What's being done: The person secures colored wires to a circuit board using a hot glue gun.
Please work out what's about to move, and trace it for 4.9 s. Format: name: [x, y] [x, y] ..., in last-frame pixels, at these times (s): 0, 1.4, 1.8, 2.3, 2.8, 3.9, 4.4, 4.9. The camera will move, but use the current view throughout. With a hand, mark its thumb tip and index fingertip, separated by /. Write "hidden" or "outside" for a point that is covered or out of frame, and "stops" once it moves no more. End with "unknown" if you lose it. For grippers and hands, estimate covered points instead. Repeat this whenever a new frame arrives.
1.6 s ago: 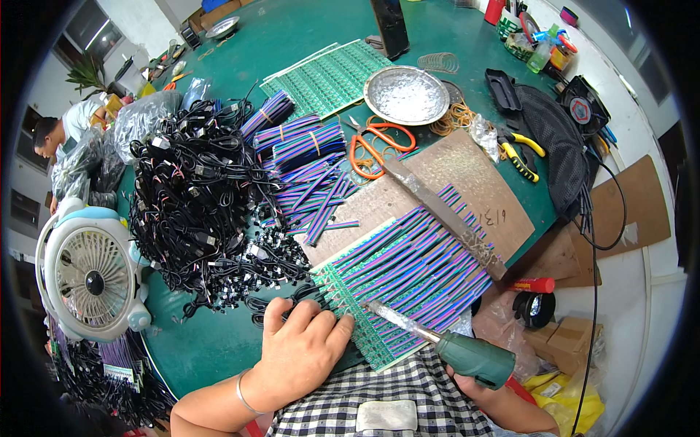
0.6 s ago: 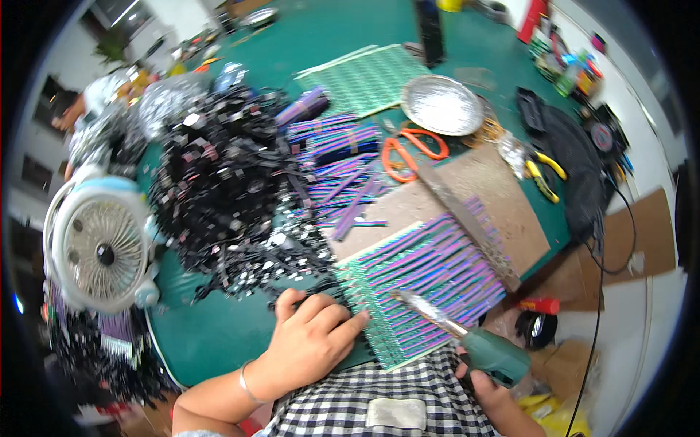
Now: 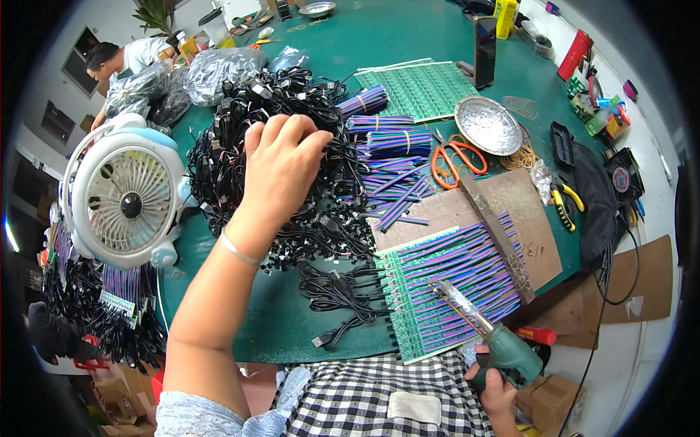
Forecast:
green soldering gun: [503, 344] [499, 346] [488, 373] [477, 374] [473, 374] [477, 372] [489, 281] [451, 280]
left hand: [315, 153]/[325, 139] [368, 323]/[377, 317] [384, 320]/[383, 319] [388, 316]/[383, 315] [386, 318]/[381, 317] [380, 317]/[384, 315] [386, 316]/[383, 310] [387, 316]/[384, 311]
right hand: [489, 370]/[490, 342] [486, 369]/[493, 341] [473, 395]/[472, 373] [459, 396]/[464, 379] [455, 395]/[461, 379] [457, 394]/[465, 376] [478, 319]/[474, 278] [440, 319]/[431, 285]

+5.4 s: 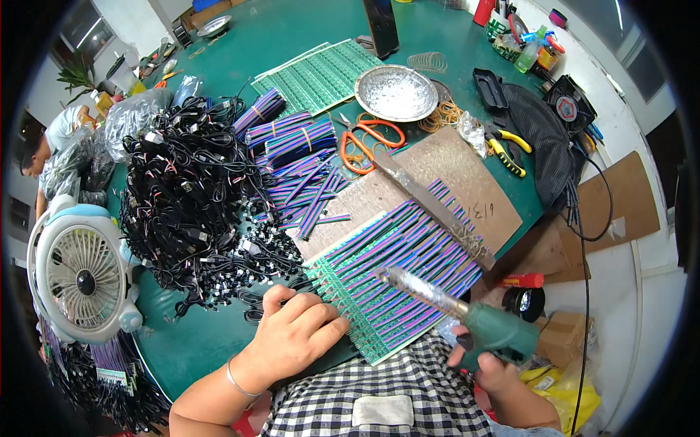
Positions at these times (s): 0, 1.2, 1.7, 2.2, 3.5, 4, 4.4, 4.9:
green soldering gun: [483, 326] [461, 351] [454, 357] [461, 354] [465, 358] [455, 359] [475, 344] [490, 328]
left hand: [331, 332]/[343, 323] [336, 333]/[348, 324] [335, 333]/[347, 325] [335, 333]/[346, 325] [336, 335]/[348, 328] [336, 333]/[348, 327] [335, 331]/[346, 327] [312, 306]/[321, 298]
right hand: [474, 359]/[460, 324] [445, 377]/[446, 359] [446, 378]/[444, 357] [447, 383]/[448, 360] [454, 382]/[451, 367] [445, 382]/[444, 365] [460, 370]/[454, 349] [483, 357]/[473, 325]

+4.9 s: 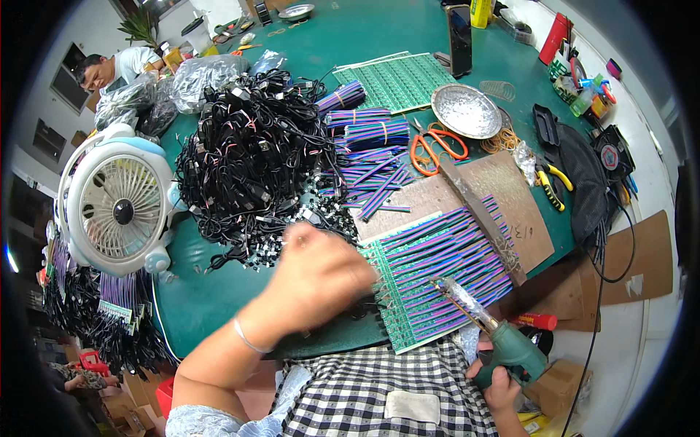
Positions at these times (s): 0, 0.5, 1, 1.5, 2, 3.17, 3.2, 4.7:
green soldering gun: [507, 343] [506, 345] [497, 347] [494, 356] [491, 351] [472, 368] stops
black USB cable: hidden [338, 145] [322, 215] [306, 300] hidden [308, 309] stops
left hand: [355, 283]/[367, 276] [335, 143]/[337, 132] [368, 318]/[378, 309] [370, 321]/[383, 313] [369, 328]/[382, 314] [377, 323]/[381, 317] [379, 323]/[381, 317] [370, 334]/[388, 319]
right hand: [496, 369]/[492, 339] [492, 368]/[491, 338] [487, 370]/[487, 342] [483, 379]/[483, 350] [482, 375]/[480, 346] [456, 392]/[458, 377] stops

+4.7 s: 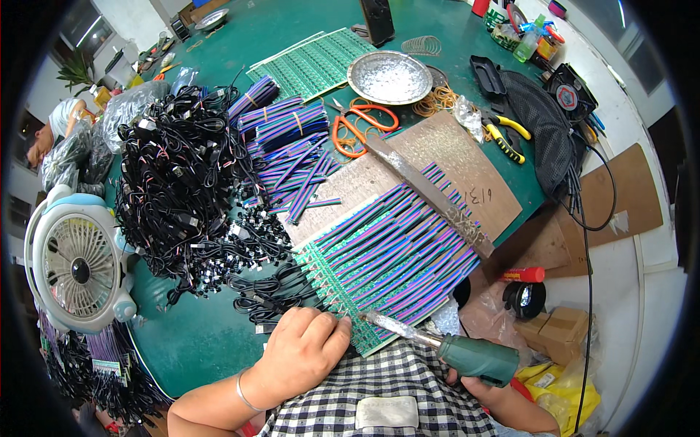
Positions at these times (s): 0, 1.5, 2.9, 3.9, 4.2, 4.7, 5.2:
green soldering gun: [462, 354] [464, 355] [483, 313] [478, 321] [480, 327] [479, 343] [469, 353]
black USB cable: [266, 328] [266, 327] [296, 343] [296, 343] [296, 343] hidden hidden
black USB cable: hidden hidden [217, 286] [262, 308] [251, 303] [262, 319] [261, 319]
left hand: [335, 340]/[348, 322] [339, 341]/[346, 323] [218, 301]/[200, 292] [263, 314]/[264, 303] [242, 307]/[242, 301] [331, 338]/[344, 325] [334, 337]/[347, 324]
right hand: [450, 380]/[450, 365] [446, 377]/[451, 357] [477, 343]/[469, 310] [476, 349]/[471, 315] [472, 354]/[469, 321] [472, 368]/[465, 343] [460, 377]/[454, 358]

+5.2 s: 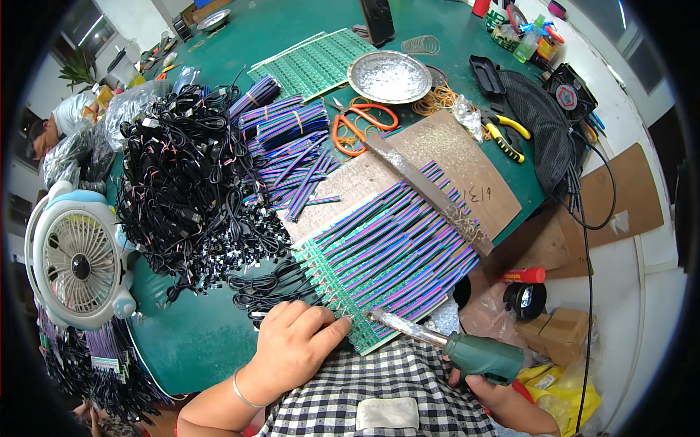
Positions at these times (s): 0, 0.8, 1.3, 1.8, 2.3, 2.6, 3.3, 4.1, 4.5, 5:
green soldering gun: [468, 352] [460, 351] [468, 350] [469, 350] [462, 356] [463, 361] [490, 330] [478, 336] [481, 353] [467, 357]
black USB cable: [260, 317] [258, 316] [257, 316] [258, 315] [260, 315] [260, 314] [266, 328] [287, 338] hidden hidden
black USB cable: hidden hidden hidden hidden hidden hidden hidden [189, 199] [265, 315] [267, 316]
right hand: [460, 376]/[454, 358] [451, 378]/[453, 352] [459, 373]/[456, 353] [465, 373]/[455, 351] [451, 384]/[455, 358] [449, 385]/[450, 364] [487, 356]/[479, 320] [470, 361]/[461, 330] [469, 377]/[464, 355] [461, 381]/[454, 362]

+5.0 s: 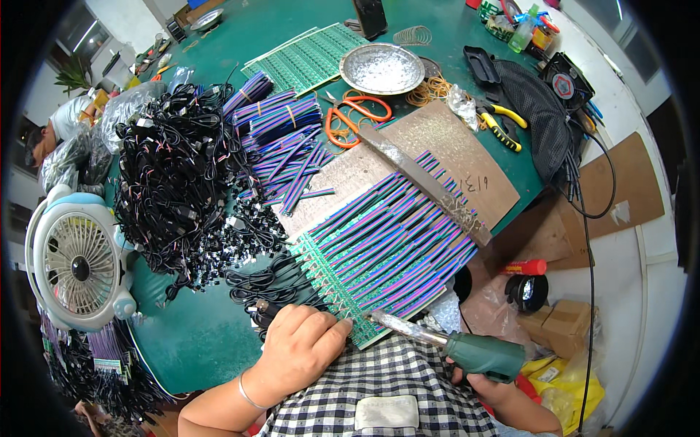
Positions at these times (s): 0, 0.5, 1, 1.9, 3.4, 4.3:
green soldering gun: [468, 351] [465, 352] [461, 354] [471, 356] [498, 325] [490, 325]
black USB cable: [265, 311] [265, 308] [266, 308] [267, 314] [277, 318] [277, 318]
left hand: [338, 338]/[349, 323] [340, 334]/[348, 323] [340, 332]/[348, 324] [345, 339]/[352, 327] [258, 261]/[254, 259] [202, 300]/[212, 277]
right hand: [462, 375]/[455, 356] [451, 379]/[454, 360] [452, 378]/[453, 358] [461, 377]/[456, 364] [496, 350]/[485, 322] [482, 354]/[472, 319]

